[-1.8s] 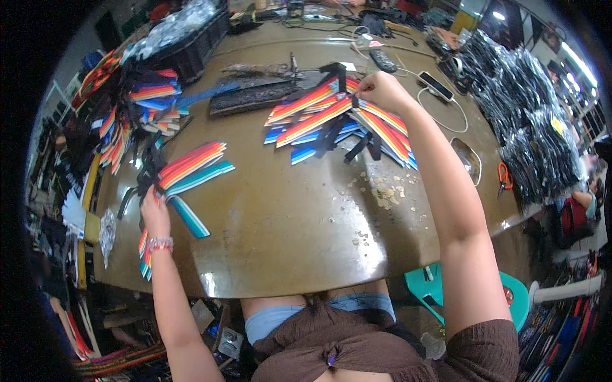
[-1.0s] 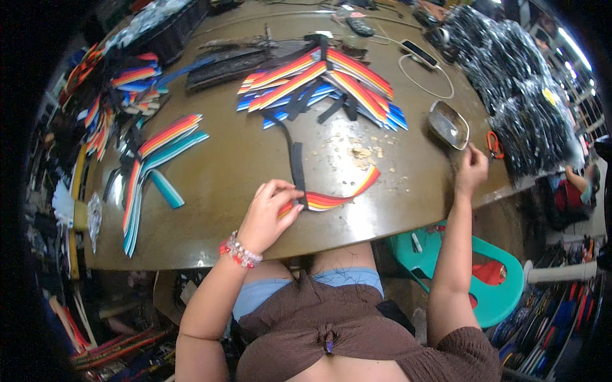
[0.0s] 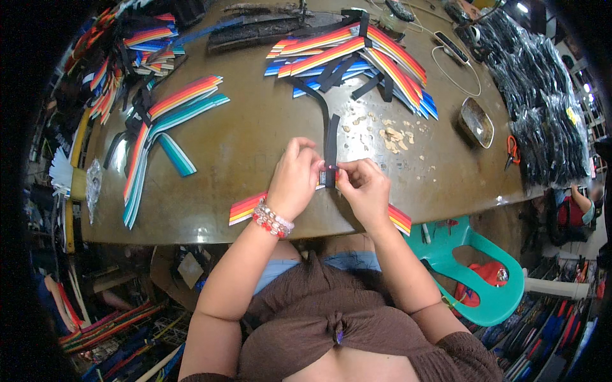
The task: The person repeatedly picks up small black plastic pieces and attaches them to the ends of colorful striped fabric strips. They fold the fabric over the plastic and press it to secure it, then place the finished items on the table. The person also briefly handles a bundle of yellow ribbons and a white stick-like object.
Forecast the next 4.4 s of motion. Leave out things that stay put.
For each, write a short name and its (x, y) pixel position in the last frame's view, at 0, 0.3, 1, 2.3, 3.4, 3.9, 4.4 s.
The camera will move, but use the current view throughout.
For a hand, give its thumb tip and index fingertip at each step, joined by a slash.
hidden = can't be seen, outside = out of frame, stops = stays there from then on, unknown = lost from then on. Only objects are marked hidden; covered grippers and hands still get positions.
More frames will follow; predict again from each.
red-orange striped sandal strap with black tie: (330, 178) (330, 179) (318, 175) (319, 188) stops
small dark stick with glowing tip: (334, 168) (338, 162) (500, 149) (329, 176) (328, 194) (330, 192) (377, 167)
left hand: (318, 164)/(314, 163) (299, 152)/(297, 147) (333, 192)/(347, 177) (318, 174)/(317, 171) (315, 200)/(316, 191) (313, 200)/(316, 193) (339, 217)/(334, 208)
right hand: (340, 172)/(342, 169) (344, 166)/(343, 162) (491, 151)/(493, 151) (337, 180)/(337, 176) (337, 198)/(338, 191) (336, 198)/(339, 193) (380, 170)/(375, 167)

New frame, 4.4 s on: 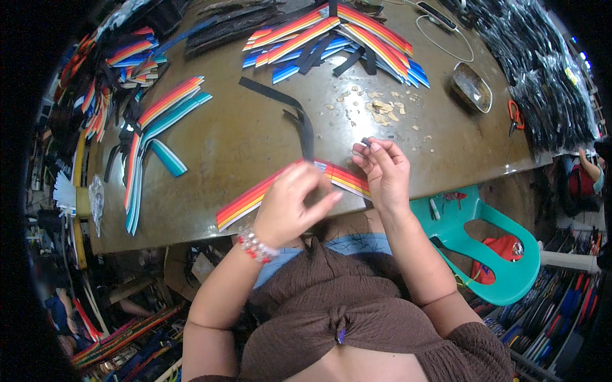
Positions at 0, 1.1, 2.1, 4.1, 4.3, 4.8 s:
red-orange striped sandal strap with black tie: (309, 168) (302, 179) (346, 16) stops
red-orange striped sandal strap with black tie: (136, 126) (136, 126) (276, 106) (322, 163) (322, 163) (320, 133)
small dark stick with glowing tip: (366, 142) (328, 178) (483, 116) (325, 167) (324, 167) (518, 124)
left hand: (331, 198)/(325, 190) (299, 190)/(284, 179) (262, 132)/(258, 119) (306, 163)/(304, 162) (305, 163)/(303, 161) (337, 154)/(341, 150)
right hand: (370, 145)/(365, 142) (331, 176)/(324, 173) (499, 114)/(500, 114) (332, 174)/(334, 167) (331, 173)/(332, 166) (513, 122)/(513, 122)

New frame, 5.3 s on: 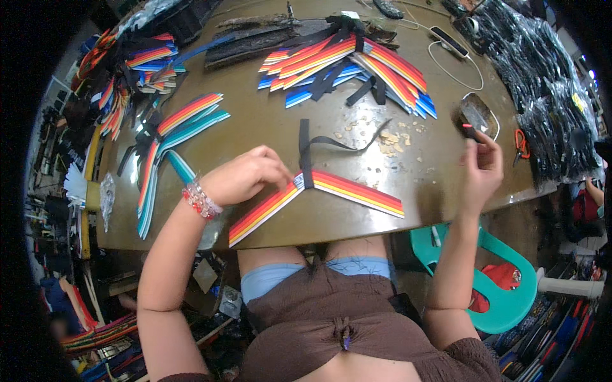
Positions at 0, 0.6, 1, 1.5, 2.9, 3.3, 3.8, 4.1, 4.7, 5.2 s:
red-orange striped sandal strap with black tie: (307, 180) (311, 179) (310, 180) (311, 181) (339, 31) stops
red-orange striped sandal strap with black tie: (156, 135) (156, 135) (156, 135) (156, 135) (156, 137) (294, 144) (322, 179) (324, 181) (325, 180) (320, 181)
small dark stick with glowing tip: (470, 132) (315, 166) (335, 154) (318, 187) (396, 37) (488, 143) (376, 148) (382, 169) (335, 162) (431, 146)
left hand: (277, 184)/(288, 182) (306, 158)/(301, 157) (313, 195)/(311, 187) (308, 184)/(306, 180) (156, 147)/(151, 134) (278, 163)/(276, 142) (317, 181)/(313, 173) (318, 180)/(313, 173) (278, 153)/(279, 157) (317, 201)/(315, 189)
right hand: (466, 144)/(468, 138) (325, 169)/(327, 167) (343, 158)/(340, 156) (328, 192)/(328, 187) (398, 42)/(403, 42) (491, 147)/(492, 145) (391, 157)/(387, 146) (393, 178)/(391, 169) (341, 166)/(341, 165) (410, 138)/(405, 137)

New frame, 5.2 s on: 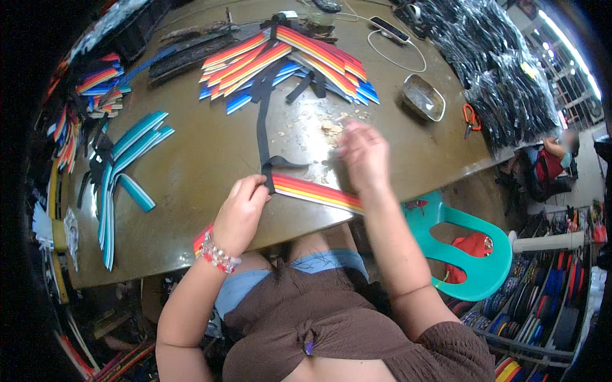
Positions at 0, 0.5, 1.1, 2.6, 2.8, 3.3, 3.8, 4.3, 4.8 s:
red-orange striped sandal strap with black tie: (269, 182) (273, 183) (273, 184) (258, 184) (259, 183) (260, 184) (262, 186) (277, 18) (270, 37)
teal striped sandal strap with black tie: (109, 156) (109, 156) (109, 156) (109, 156) (109, 156) (109, 156) (109, 156) (110, 160) (120, 130)
small dark stick with glowing tip: (377, 131) (440, 117) (276, 191) (328, 134) (283, 146) (266, 172) (342, 141) (408, 119) (454, 106)
left hand: (269, 203)/(265, 191) (267, 198)/(263, 190) (264, 192)/(262, 188) (234, 182)/(246, 179) (265, 180)/(262, 168) (255, 173)/(252, 171) (258, 201)/(241, 188) (109, 174)/(102, 162) (114, 146)/(114, 132)
right hand: (353, 126)/(348, 126) (439, 118)/(440, 116) (287, 194)/(287, 189) (335, 144)/(336, 139) (290, 149)/(290, 146) (273, 175)/(276, 172) (289, 173)/(286, 168) (301, 30)/(304, 29) (453, 115)/(457, 109)

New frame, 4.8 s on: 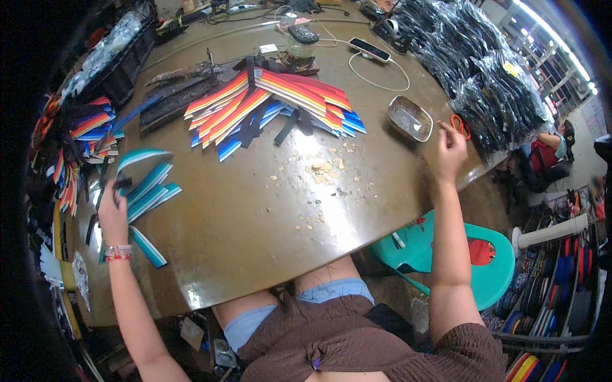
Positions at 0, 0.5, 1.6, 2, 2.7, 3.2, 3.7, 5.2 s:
teal striped sandal strap with black tie: (119, 180) (275, 233) (276, 231) (276, 230) (274, 236) (281, 241) (283, 246) (263, 220)
small dark stick with glowing tip: (441, 123) (428, 132) (287, 202) (271, 217) (283, 200) (285, 244) (335, 182) (278, 199)
left hand: (115, 195)/(113, 180) (270, 251)/(269, 231) (177, 223)/(177, 224) (261, 220)/(258, 219) (263, 250)/(258, 239) (272, 254)/(269, 250) (280, 269)/(273, 263) (265, 204)/(258, 205)
right hand: (440, 132)/(444, 126) (430, 134)/(431, 131) (291, 205)/(288, 201) (280, 219)/(278, 214) (290, 203)/(287, 199) (291, 245)/(290, 239) (342, 185)/(337, 182) (284, 200)/(283, 197)

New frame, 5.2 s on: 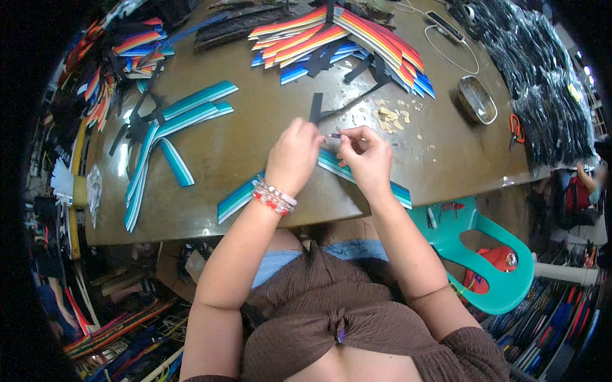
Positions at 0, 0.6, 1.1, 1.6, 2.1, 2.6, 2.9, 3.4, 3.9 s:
teal striped sandal strap with black tie: (313, 154) (313, 157) (311, 154) (310, 154) (312, 154) outside (331, 15) stops
teal striped sandal strap with black tie: (159, 116) (159, 116) (159, 116) (159, 116) (159, 116) (159, 122) (164, 104) (322, 160) (327, 163)
small dark stick with glowing tip: (336, 136) (321, 141) (341, 132) (324, 158) (342, 144) (415, 131) (448, 127) (486, 124) (339, 145)
left hand: (320, 137)/(312, 137) (312, 136)/(304, 139) (317, 162)/(313, 158) (304, 159)/(302, 153) (303, 163)/(292, 148) (158, 129)/(153, 118) (159, 112)/(153, 109) (311, 161)/(306, 149) (324, 150)/(319, 148)
right hand: (341, 138)/(340, 135) (328, 143)/(330, 140) (345, 135)/(343, 133) (332, 164)/(333, 157) (348, 147)/(344, 141) (343, 15)/(346, 13) (485, 86)/(485, 81) (488, 127)/(488, 124) (342, 150)/(344, 145)

